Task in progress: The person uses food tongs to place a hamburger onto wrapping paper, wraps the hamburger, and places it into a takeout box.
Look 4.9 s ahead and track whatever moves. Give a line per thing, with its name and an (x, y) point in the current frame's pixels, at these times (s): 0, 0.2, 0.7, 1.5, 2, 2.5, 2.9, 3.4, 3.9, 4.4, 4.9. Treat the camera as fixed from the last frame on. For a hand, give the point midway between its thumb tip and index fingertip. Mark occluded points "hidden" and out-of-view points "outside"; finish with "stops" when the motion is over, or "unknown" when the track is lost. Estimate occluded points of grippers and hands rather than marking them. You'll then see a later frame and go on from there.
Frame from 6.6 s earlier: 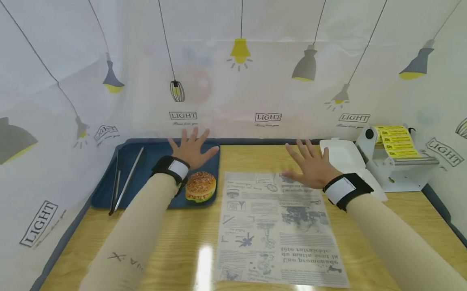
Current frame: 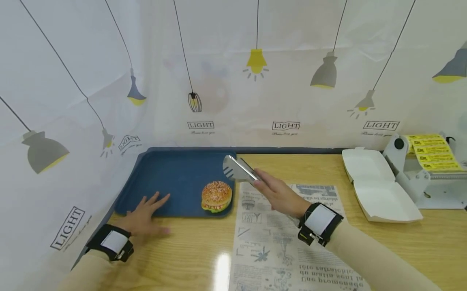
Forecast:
metal food tongs: (250, 175) (244, 177) (234, 187) (233, 191) (250, 183) (310, 212) (319, 221) (323, 202) (314, 180) (269, 177) (256, 196)
sesame-bun hamburger: (217, 196) (217, 196) (217, 196) (213, 200) (228, 192) (286, 219) (296, 227) stops
right hand: (253, 172) (248, 174) (239, 183) (234, 192) (254, 186) (311, 211) (322, 222) (328, 201) (312, 175) (271, 171) (273, 173)

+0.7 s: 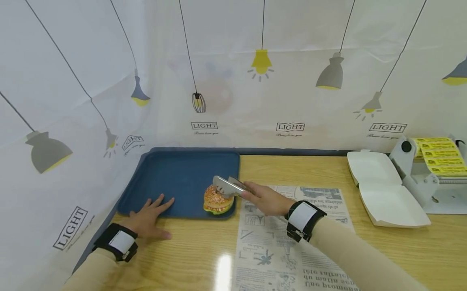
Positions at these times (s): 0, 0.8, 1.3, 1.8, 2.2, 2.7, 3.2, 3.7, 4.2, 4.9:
metal food tongs: (237, 189) (237, 193) (255, 185) (316, 216) (325, 225) (330, 206) (321, 184) (275, 182) (262, 201) (250, 200)
sesame-bun hamburger: (218, 200) (217, 202) (232, 194) (290, 222) (300, 231) stops
right hand: (242, 184) (238, 193) (257, 188) (316, 215) (327, 226) (334, 205) (318, 178) (275, 174) (278, 175) (275, 185)

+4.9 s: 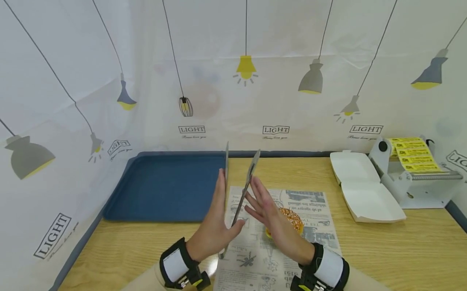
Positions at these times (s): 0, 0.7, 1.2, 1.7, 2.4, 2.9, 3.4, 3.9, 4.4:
metal food tongs: (233, 198) (186, 189) (147, 185) (149, 188) stops
left hand: (234, 193) (185, 185) (147, 180) (150, 182) unknown
right hand: (260, 184) (294, 200) (317, 258) (316, 264) (316, 264) (317, 268) (321, 261) stops

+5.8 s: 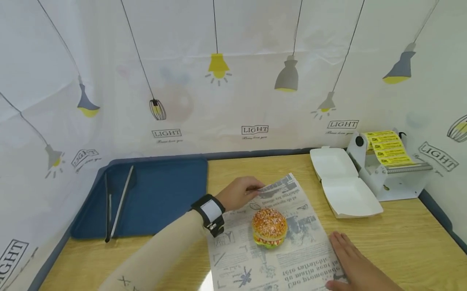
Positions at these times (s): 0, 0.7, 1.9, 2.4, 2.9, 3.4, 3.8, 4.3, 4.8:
newsprint-patterned wrapping paper: (266, 243) (267, 247) (276, 248) (281, 250) (280, 249) (281, 249) (281, 249) (281, 246) (280, 240)
left hand: (263, 188) (267, 194) (265, 231) (269, 230) stops

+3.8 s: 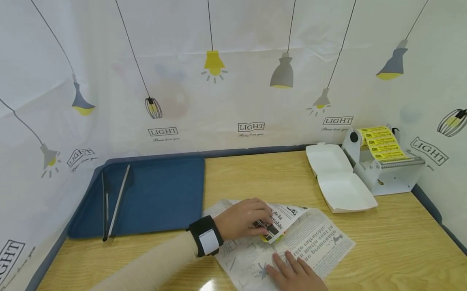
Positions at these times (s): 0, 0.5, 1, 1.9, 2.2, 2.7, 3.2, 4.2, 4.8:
newsprint-patterned wrapping paper: (277, 244) (278, 241) (276, 235) (271, 229) (270, 227) (268, 227) (268, 227) (270, 232) (274, 230)
left hand: (268, 226) (266, 227) (267, 227) (270, 209) (269, 200) (263, 197) (263, 194) (268, 218) (269, 219)
right hand: (264, 280) (274, 269) (276, 250) (278, 206) (277, 201) (272, 219) (269, 226) (272, 227) unknown

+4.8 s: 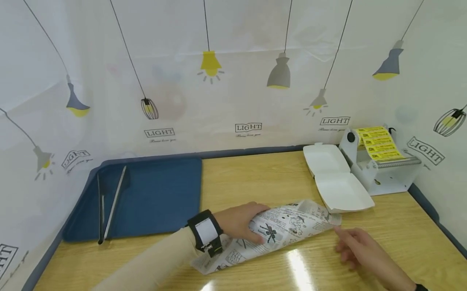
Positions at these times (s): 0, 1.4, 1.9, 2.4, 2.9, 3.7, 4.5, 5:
newsprint-patterned wrapping paper: (271, 231) (278, 239) (279, 239) (271, 242) (270, 244) stops
left hand: (267, 220) (272, 226) (272, 226) (273, 229) (270, 227) (266, 216) (272, 233) (267, 236)

